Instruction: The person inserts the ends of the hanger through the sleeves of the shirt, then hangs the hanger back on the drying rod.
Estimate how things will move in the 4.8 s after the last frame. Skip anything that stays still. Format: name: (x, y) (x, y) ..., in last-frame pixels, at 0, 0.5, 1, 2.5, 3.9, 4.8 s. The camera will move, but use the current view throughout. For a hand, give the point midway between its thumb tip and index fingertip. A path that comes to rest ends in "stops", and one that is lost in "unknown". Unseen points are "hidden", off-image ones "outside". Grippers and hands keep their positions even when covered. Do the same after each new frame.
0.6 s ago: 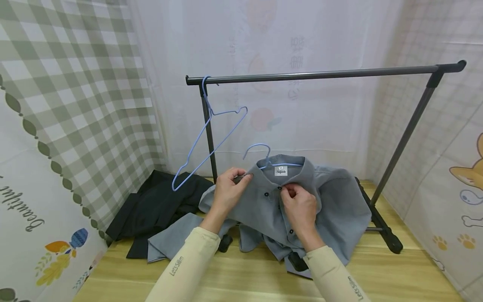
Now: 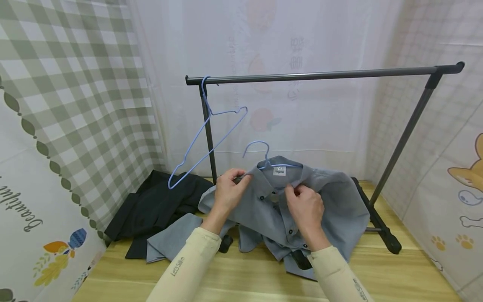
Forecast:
right hand: (298, 196) (282, 190) (279, 195) (298, 193) (324, 170) (332, 183)

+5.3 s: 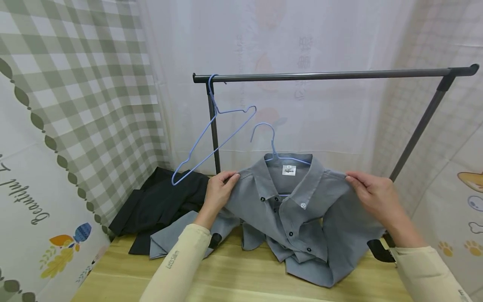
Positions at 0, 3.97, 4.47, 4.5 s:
gray button-up shirt: (294, 216) (384, 199) stops
blue wire hanger: (275, 157) (412, 110) stops
left hand: (244, 175) (225, 168) stops
right hand: (353, 178) outside outside outside

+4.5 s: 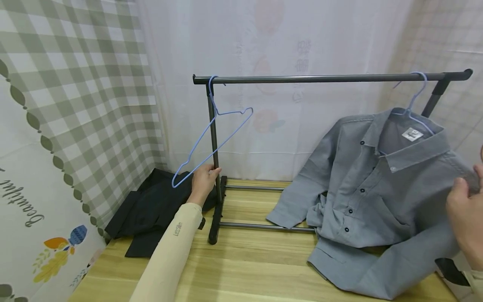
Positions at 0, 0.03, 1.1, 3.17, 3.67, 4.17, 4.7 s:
black button-up shirt: (155, 207) (155, 207) (155, 207) (161, 207) (173, 206) (178, 206) (183, 207)
left hand: (224, 170) (224, 170) (224, 172) (124, 217) (152, 213) unknown
right hand: outside outside (304, 203) (249, 227) (241, 227) (240, 228) (234, 230)

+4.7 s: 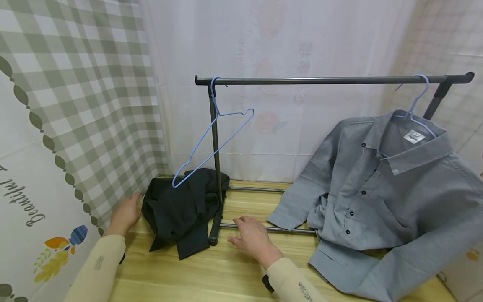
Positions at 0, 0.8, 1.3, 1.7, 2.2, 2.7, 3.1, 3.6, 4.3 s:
black button-up shirt: (183, 207) (184, 206) (184, 206) (186, 205) (186, 205) (188, 205) (188, 207) (197, 210) (227, 205)
left hand: (141, 202) (153, 208) (157, 211) (166, 213) (168, 204) (178, 197) (173, 190) (191, 199) (235, 179)
right hand: (234, 231) (187, 239) (182, 243) (182, 241) (183, 234) (193, 220) (212, 205) (238, 192) (284, 167)

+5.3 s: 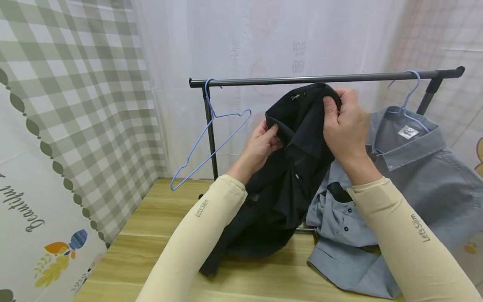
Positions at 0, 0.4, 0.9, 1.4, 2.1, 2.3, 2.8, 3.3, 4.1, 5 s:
black button-up shirt: (279, 186) (266, 210) (254, 227) (253, 238) (253, 241) (252, 242) (251, 242) (250, 241) (243, 243) (243, 243)
left hand: (285, 122) (259, 149) (243, 175) (239, 203) (239, 217) (237, 222) (235, 224) (235, 221) stops
right hand: (335, 95) (312, 132) (297, 170) (288, 200) (290, 216) (289, 219) (290, 223) (288, 211) (232, 166) (200, 139)

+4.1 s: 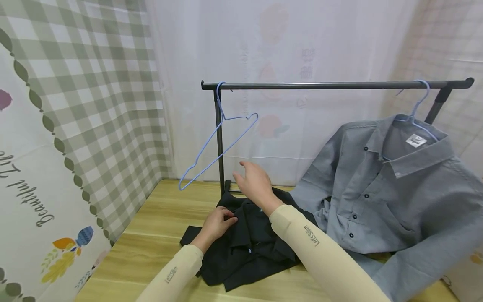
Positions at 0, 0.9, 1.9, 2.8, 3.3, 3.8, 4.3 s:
blue wire hanger: (220, 142) (221, 140) (244, 141) (284, 189) (300, 210) (313, 226) (304, 225)
right hand: (240, 168) (211, 140) (246, 131) (307, 195) (330, 213) (342, 224) (330, 222)

